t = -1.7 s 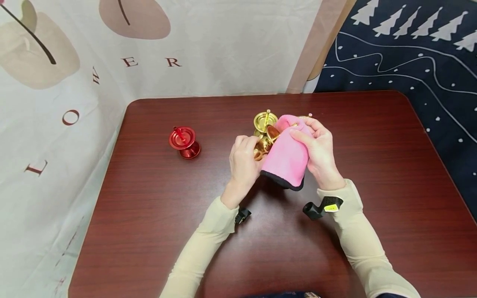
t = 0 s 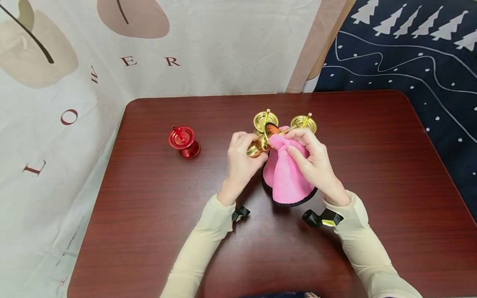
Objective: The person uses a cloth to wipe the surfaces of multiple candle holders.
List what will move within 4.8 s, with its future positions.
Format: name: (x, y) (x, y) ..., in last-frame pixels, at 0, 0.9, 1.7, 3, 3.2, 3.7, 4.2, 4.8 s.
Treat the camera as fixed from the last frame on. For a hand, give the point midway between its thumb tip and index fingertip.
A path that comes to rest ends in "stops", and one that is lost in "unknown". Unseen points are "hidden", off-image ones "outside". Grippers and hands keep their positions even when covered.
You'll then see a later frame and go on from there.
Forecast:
gold candle holder: (265, 142) (265, 140) (264, 139) (267, 146) (268, 144) (261, 136) (270, 132) (277, 129)
pink cloth with black edge: (288, 171) (295, 165) (288, 160) (302, 163) (298, 169) (284, 162) (277, 164) (281, 163)
right hand: (281, 142) (284, 144) (282, 144) (288, 140) (286, 143) (295, 134) (285, 134) (292, 129)

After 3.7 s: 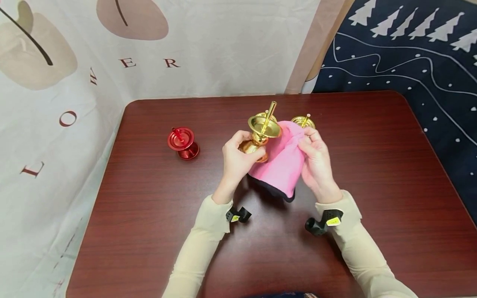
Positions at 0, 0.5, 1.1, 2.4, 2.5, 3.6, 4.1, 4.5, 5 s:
gold candle holder: (260, 137) (269, 133) (276, 129) (274, 120) (272, 118) (267, 120) (267, 121) (278, 127) (280, 128)
left hand: (254, 144) (261, 144) (261, 144) (253, 134) (252, 134) (247, 133) (248, 134) (252, 138) (256, 138)
right hand: (293, 135) (284, 134) (290, 130) (277, 133) (278, 132) (275, 139) (274, 138) (274, 135) (274, 140)

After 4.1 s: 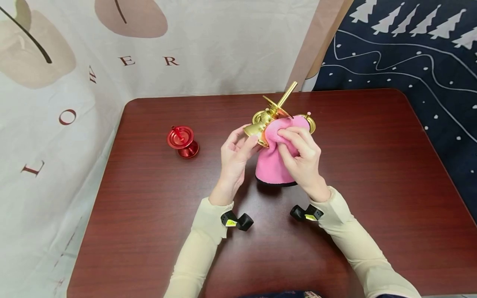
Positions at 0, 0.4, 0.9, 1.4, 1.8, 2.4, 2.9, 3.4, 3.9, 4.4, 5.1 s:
gold candle holder: (268, 119) (278, 126) (280, 126) (274, 122) (268, 139) (276, 128) (278, 125) (274, 125) (272, 122) (264, 134) (259, 140)
pink cloth with black edge: (277, 154) (278, 164) (279, 168) (281, 173) (283, 163) (285, 168) (284, 168) (283, 168) (281, 166) (279, 173) (277, 176)
left hand: (248, 132) (252, 137) (256, 137) (256, 135) (261, 142) (259, 142) (254, 140) (255, 139) (253, 138) (257, 142) (253, 146)
right hand: (274, 137) (274, 133) (274, 139) (277, 143) (279, 131) (274, 141) (278, 145) (278, 141) (281, 136) (274, 142) (269, 145)

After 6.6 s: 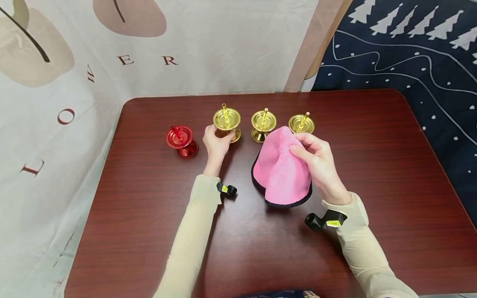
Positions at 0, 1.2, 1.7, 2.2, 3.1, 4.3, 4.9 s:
red candle holder: (182, 142) (182, 142) (182, 142) (182, 142) (181, 141) (183, 139) (191, 138)
left hand: (223, 129) (219, 130) (215, 138) (202, 149) (174, 145) (177, 145) (186, 145)

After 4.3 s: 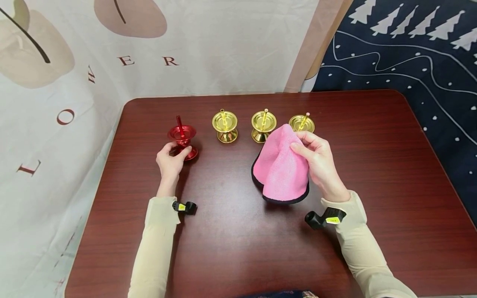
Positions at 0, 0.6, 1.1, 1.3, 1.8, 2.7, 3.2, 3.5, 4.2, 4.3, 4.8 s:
red candle holder: (183, 140) (191, 139) (208, 140) (214, 142) (232, 142) (250, 140) (252, 143) (252, 144) (250, 142) (250, 144) (248, 140)
pink cloth with black edge: (281, 166) (280, 163) (279, 158) (277, 157) (268, 160) (268, 156) (269, 159) (274, 151) (269, 158) (268, 160) (280, 148)
left hand: (177, 145) (186, 145) (201, 147) (207, 147) (223, 147) (241, 144) (246, 147) (245, 148) (242, 145) (242, 147) (237, 143)
right hand: (285, 142) (286, 138) (289, 131) (288, 131) (278, 130) (262, 131) (265, 129) (276, 122) (262, 132) (262, 133) (283, 119)

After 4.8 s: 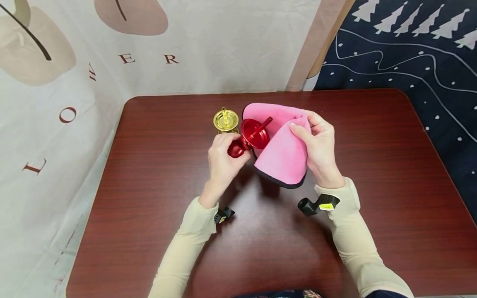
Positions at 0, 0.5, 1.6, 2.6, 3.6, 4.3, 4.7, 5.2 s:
red candle holder: (250, 139) (234, 131) (249, 138) (250, 135) (253, 134) (252, 136) stops
pink cloth with black edge: (282, 147) (300, 162) (270, 156) (285, 151) (285, 150) (276, 159) (284, 147) (287, 156)
left hand: (238, 142) (225, 136) (241, 142) (241, 139) (243, 139) (238, 138) (243, 141) (244, 142)
right hand: (285, 118) (291, 140) (265, 127) (285, 119) (279, 124) (270, 138) (278, 125) (272, 138)

